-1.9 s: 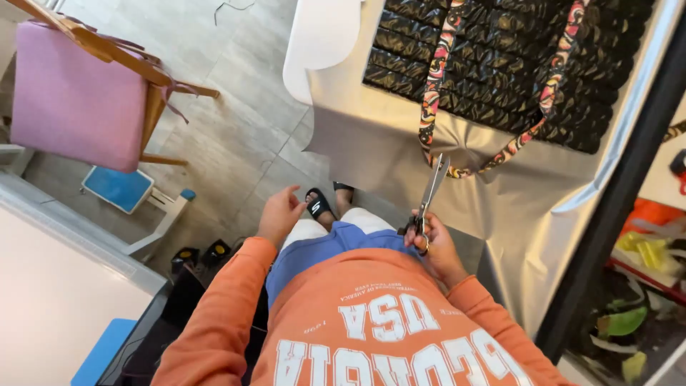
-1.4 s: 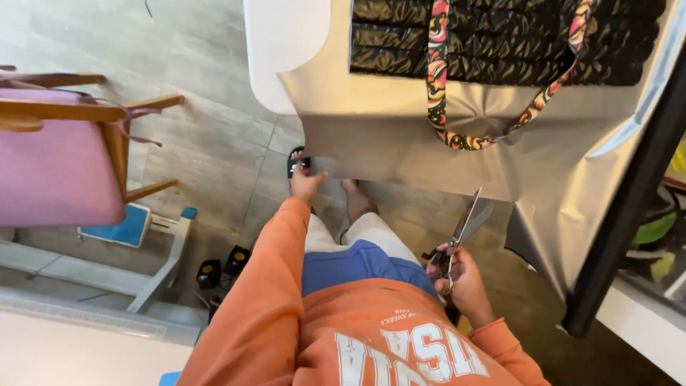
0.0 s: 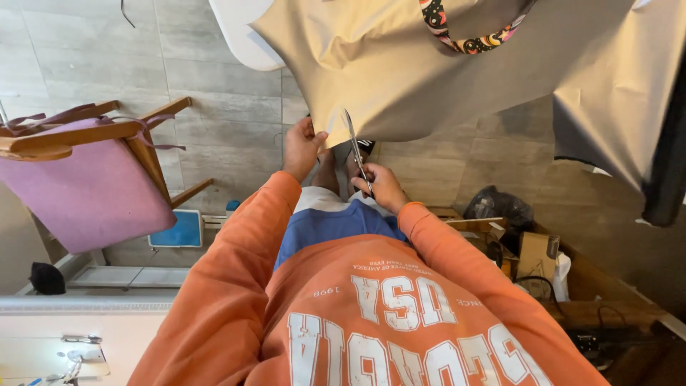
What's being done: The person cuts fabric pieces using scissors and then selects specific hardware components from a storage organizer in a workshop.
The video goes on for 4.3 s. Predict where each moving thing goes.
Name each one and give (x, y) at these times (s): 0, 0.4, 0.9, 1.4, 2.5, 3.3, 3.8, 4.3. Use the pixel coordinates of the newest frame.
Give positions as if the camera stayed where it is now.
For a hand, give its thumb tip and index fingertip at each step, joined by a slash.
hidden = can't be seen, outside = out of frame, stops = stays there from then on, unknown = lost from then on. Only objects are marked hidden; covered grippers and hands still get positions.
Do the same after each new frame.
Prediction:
metal scissors with black handles: (357, 153) (353, 155) (350, 140) (345, 125) (338, 86) (340, 84) (336, 77) (335, 64)
large silver fabric sheet: (439, 75) (436, 71) (434, 62) (433, 59) (444, 45) outside stops
left hand: (327, 131)/(318, 117) (324, 131)/(315, 117) (326, 134)/(320, 121) (325, 133)/(315, 120) (327, 143)/(319, 135) (303, 49)/(288, 4) stops
right hand: (353, 181)/(354, 175) (349, 184)/(352, 180) (343, 165)/(347, 163) (335, 150)/(341, 151) (332, 117)/(338, 120) (334, 114)/(339, 112) (329, 104)/(332, 98) (328, 94)/(332, 91)

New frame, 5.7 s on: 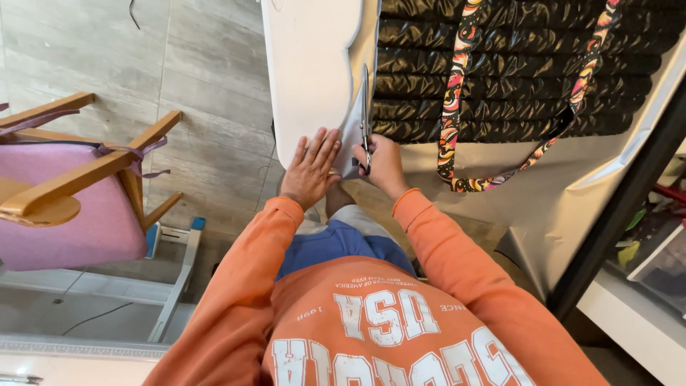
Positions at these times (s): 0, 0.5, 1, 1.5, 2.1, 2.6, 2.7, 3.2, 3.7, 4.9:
metal scissors with black handles: (366, 118) (370, 42) outside (357, 152) (372, 170) (292, 40) (289, 33) outside outside outside
small silver fabric scrap: (355, 113) (360, 113) (367, 101) (334, 143) (114, 97) (107, 28) (107, 28) (107, 28) hidden hidden
left hand: (345, 177)/(341, 141) (342, 176)/(339, 141) (341, 181)/(340, 147) (299, 166)/(311, 158) (92, 115)/(65, 102) (32, 51)/(26, 51) (19, 22)/(15, 25) outside outside outside
right hand: (351, 148)/(355, 151) (355, 66)/(357, 75) outside/(373, 10) (357, 188)/(359, 185) (362, 198)/(364, 192) (284, 77)/(299, 69) (276, 68)/(291, 63) outside outside outside

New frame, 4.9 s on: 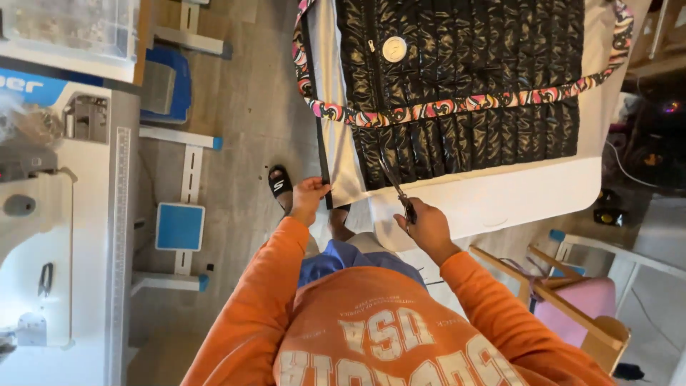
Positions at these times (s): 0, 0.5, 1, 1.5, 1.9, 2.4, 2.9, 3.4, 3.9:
metal scissors with black handles: (399, 191) (390, 185) (381, 228) (364, 210) (363, 208) (363, 209) (361, 205) (359, 196) (357, 182)
right hand: (398, 213)/(409, 202) (381, 210)/(388, 200) (384, 254)/(385, 252) (358, 228)/(362, 227) (358, 226)/(361, 226) (356, 230)/(362, 229) (359, 225)/(362, 224) (355, 217)/(359, 221) (353, 205)/(358, 209)

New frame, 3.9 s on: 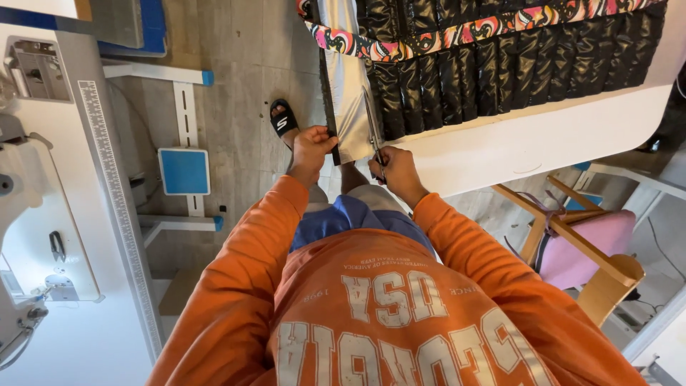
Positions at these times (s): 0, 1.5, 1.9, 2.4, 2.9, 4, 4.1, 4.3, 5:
metal scissors with black handles: (374, 137) (369, 116) (365, 113) (364, 95) (371, 118) (362, 104) (362, 104) (361, 93) (354, 78)
long silver and black fabric strip: (345, 91) outside outside outside outside outside stops
colorful patterned bag strap: (304, 11) outside outside outside outside stops
left hand: (338, 138)/(331, 129) (345, 3)/(344, 9) outside (449, 51)/(454, 42) (346, 7)/(344, 18) (343, 70)/(324, 84) stops
right hand: (370, 165)/(376, 169) (363, 142)/(368, 140) (355, 138)/(366, 138) (368, 140)/(375, 147) (366, 146)/(369, 143) (354, 131)/(355, 133) (355, 130)/(357, 133) (354, 123)/(358, 125) (348, 108)/(353, 115)

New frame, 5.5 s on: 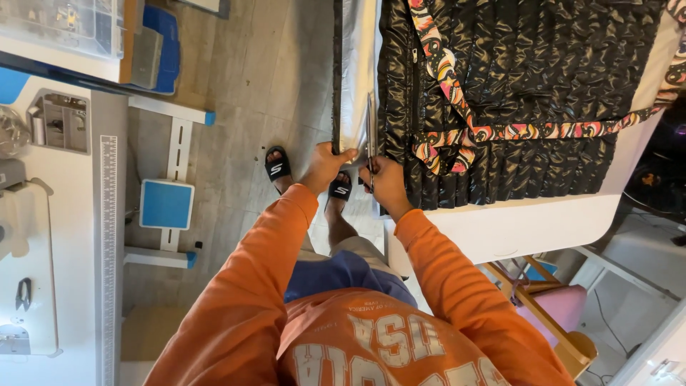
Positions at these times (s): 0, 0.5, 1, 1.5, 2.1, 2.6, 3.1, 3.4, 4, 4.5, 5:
metal scissors with black handles: (370, 142) (370, 96) (371, 39) outside outside (372, 88) outside outside outside outside outside
long silver and black fabric strip: (353, 80) (351, 70) (361, 57) (356, 37) (334, 28) outside outside outside outside stops
left hand: (358, 151)/(340, 161) (361, 151)/(346, 160) (356, 157)/(345, 162) (357, 157)/(341, 164) (337, 146)/(319, 148) outside unknown
right hand: (360, 169)/(364, 176) (357, 123)/(361, 130) (362, 62)/(362, 69) outside outside (371, 118)/(384, 124) (405, 19)/(409, 30) outside outside outside outside

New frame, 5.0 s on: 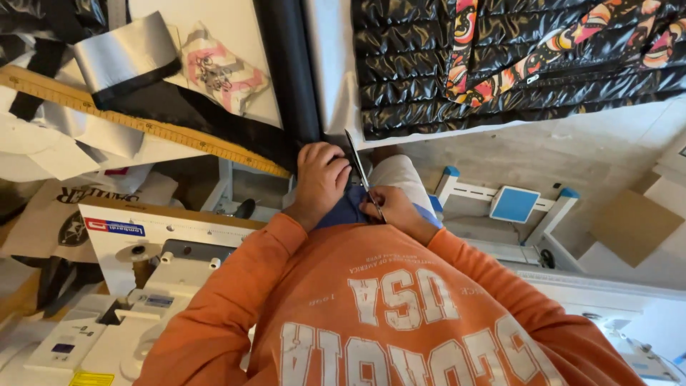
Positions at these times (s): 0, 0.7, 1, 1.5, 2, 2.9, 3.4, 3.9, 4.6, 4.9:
metal scissors with black handles: (361, 174) (356, 167) (357, 167) (356, 156) (355, 152) (354, 118) (353, 111) stops
left hand: (351, 164)/(347, 164) (352, 169)/(348, 169) (349, 171)/(345, 171) (338, 169)/(331, 173) (336, 171)/(330, 176) (331, 173)/(327, 176) (328, 173)/(323, 174) (341, 158)/(341, 157) (346, 167)/(352, 151) (349, 165)/(353, 153)
right hand: (359, 208)/(369, 206) (348, 197)/(355, 196) (350, 199)/(357, 199) (347, 185)/(357, 189) (347, 182)/(354, 184) (346, 157)/(352, 160) (344, 149)/(349, 151) (348, 147)/(354, 149) (346, 146)/(352, 147) (345, 143)/(351, 144)

